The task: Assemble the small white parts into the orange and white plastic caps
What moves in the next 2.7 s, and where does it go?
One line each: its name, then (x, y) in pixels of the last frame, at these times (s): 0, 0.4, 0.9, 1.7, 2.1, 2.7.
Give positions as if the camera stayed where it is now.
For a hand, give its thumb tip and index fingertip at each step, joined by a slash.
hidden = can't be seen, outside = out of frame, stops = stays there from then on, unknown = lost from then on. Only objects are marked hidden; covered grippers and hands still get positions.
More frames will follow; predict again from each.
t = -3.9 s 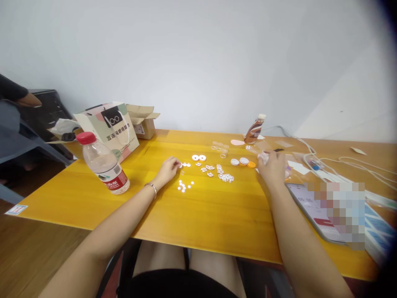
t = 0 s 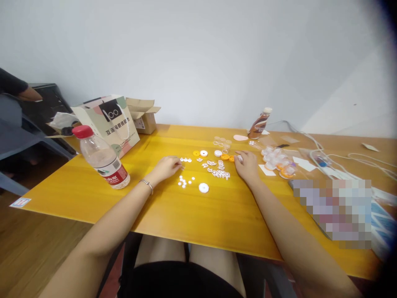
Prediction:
left hand: (181, 165)/(182, 167) (181, 168)/(183, 171) (183, 168)/(183, 169) (185, 167)/(186, 167) (200, 181)/(200, 182) (201, 179)/(200, 181)
right hand: (236, 156)/(235, 152) (227, 158)/(225, 156) (209, 196)/(207, 180) (202, 186)/(201, 180) (200, 186)/(199, 180) (200, 186)/(201, 176)

